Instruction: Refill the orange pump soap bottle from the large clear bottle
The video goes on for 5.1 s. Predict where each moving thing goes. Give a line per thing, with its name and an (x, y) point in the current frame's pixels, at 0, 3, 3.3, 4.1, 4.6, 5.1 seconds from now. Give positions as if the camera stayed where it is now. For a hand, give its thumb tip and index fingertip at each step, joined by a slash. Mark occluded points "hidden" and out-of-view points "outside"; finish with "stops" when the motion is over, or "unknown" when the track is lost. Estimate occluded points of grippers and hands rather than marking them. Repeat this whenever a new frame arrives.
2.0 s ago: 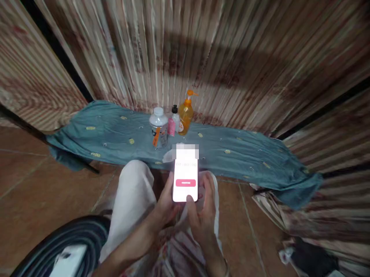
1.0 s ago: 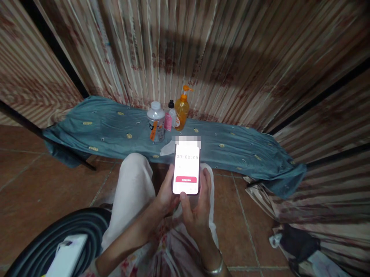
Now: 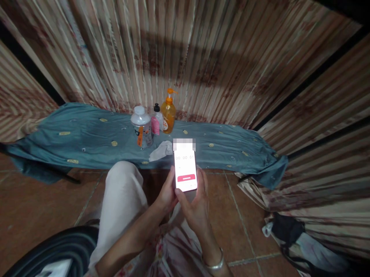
smartphone: (185, 165) hidden (256, 148) (251, 146) stops
white wiping cloth: (162, 150) (162, 150) (162, 150) (162, 150) (169, 150) (170, 150)
left hand: (176, 164)/(188, 162) (170, 167)/(175, 169) (169, 168)/(173, 167) (162, 153)/(162, 149) (167, 153)/(167, 143) (165, 152)/(164, 144)

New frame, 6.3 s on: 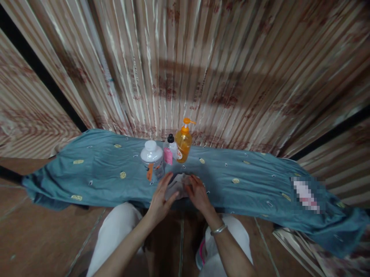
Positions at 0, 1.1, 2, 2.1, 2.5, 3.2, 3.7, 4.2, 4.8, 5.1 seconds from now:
white wiping cloth: (178, 185) (166, 194) stops
orange soap bottle: (183, 145) (184, 146) (195, 149) (195, 150) (193, 159) (190, 184) (191, 189) stops
orange pump head with tube: (186, 125) (186, 126) (204, 125) (204, 127) (203, 134) (197, 158) (200, 165) (200, 166) (199, 169) (202, 171)
left hand: (176, 191)/(174, 174) (185, 182)/(178, 164) (188, 186)/(182, 168) (189, 187)/(182, 168) (197, 182)/(178, 157) (198, 196)/(184, 165) (198, 204)/(185, 169) (196, 205)/(184, 171) stops
right hand: (186, 185)/(184, 178) (184, 138)/(190, 129) (194, 130)/(198, 130) (194, 132)/(198, 132) (192, 141)/(197, 139) (189, 165)/(189, 165) (193, 175)/(196, 168) (190, 175)/(194, 168) (190, 179)/(193, 169) (187, 179)/(197, 173)

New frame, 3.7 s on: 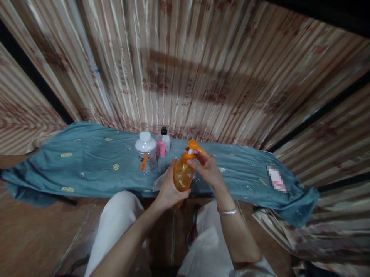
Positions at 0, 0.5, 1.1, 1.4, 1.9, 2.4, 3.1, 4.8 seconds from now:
orange soap bottle: (183, 176) (182, 177) (181, 179) (182, 179) (181, 179) (182, 178) (184, 178) (172, 190)
orange pump head with tube: (191, 150) (190, 152) (190, 154) (192, 155) (192, 154) (195, 153) (221, 138) (193, 150)
left hand: (189, 189)/(177, 159) (187, 190)/(176, 161) (185, 191)/(174, 162) (185, 192)/(174, 162) (185, 191)/(174, 162) (186, 190)/(175, 160) (186, 193)/(178, 162) (178, 198)/(166, 173)
right hand: (185, 161)/(187, 157) (182, 162)/(185, 157) (182, 165)/(185, 158) (180, 164)/(188, 161) (181, 165)/(184, 158) (184, 162)/(185, 157) (210, 147)/(208, 142) (189, 149)/(191, 144)

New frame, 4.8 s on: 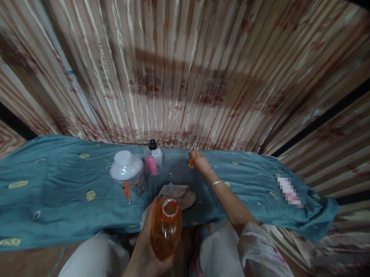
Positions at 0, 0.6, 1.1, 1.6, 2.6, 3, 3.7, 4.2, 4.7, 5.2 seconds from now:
orange soap bottle: (166, 229) (165, 231) (167, 217) (185, 184) (179, 165) (167, 172) stops
left hand: (175, 239)/(158, 201) (172, 243)/(155, 203) (177, 232)/(155, 190) unknown
right hand: (186, 160)/(188, 153) (192, 164)/(192, 157) (198, 166)/(196, 156) (176, 187)/(184, 162) (177, 161)/(188, 144) (151, 170)/(157, 151) (121, 162)/(127, 158) (118, 161)/(131, 149) (126, 162)/(129, 159) (120, 159)/(125, 154)

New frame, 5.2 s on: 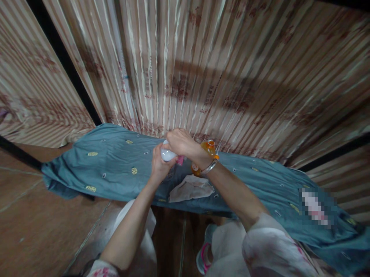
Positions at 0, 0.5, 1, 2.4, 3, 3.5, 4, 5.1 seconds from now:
large clear bottle with orange label: (168, 159) (168, 159) (168, 159) (167, 159) (166, 161) (166, 162) (166, 157) (226, 198)
white bottle cap: (167, 142) (167, 143) (167, 143) (211, 171) (179, 172) stops
left hand: (175, 157)/(164, 144) (175, 157)/(164, 144) (175, 157)/(164, 143) (174, 157)/(160, 142) (175, 167)/(153, 146) (173, 165)/(160, 150) (174, 163)/(160, 150) (212, 170)/(194, 149)
right hand: (164, 145)/(166, 142) (165, 148)/(166, 143) (169, 145)/(163, 143) (210, 168)/(208, 165) (173, 172)/(176, 166) (168, 177)/(175, 159) (158, 172)/(172, 149) (210, 204)/(219, 199)

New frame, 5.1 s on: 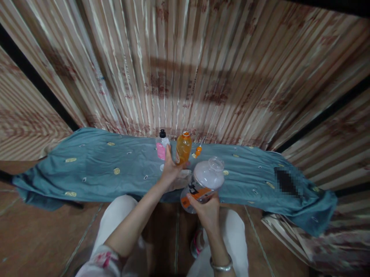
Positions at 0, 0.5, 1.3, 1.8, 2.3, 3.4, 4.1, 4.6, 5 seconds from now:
orange soap bottle: (183, 149) (184, 149) (185, 149) (183, 148) hidden (183, 164) (185, 164) stops
large clear bottle with orange label: (202, 185) (208, 192) (215, 192) (216, 197) (216, 197) (208, 176) (213, 174) (219, 175) (221, 176)
left hand: (190, 161)/(173, 143) (189, 160)/(170, 144) (198, 181)/(200, 167) (191, 155)/(175, 134) unknown
right hand: (187, 192)/(198, 187) (194, 199)/(203, 196) (196, 199)/(202, 197) (200, 204)/(204, 205) (201, 202)/(205, 203) (200, 189)/(209, 177) (208, 187)/(216, 172) (215, 188)/(224, 168) (220, 188)/(227, 168)

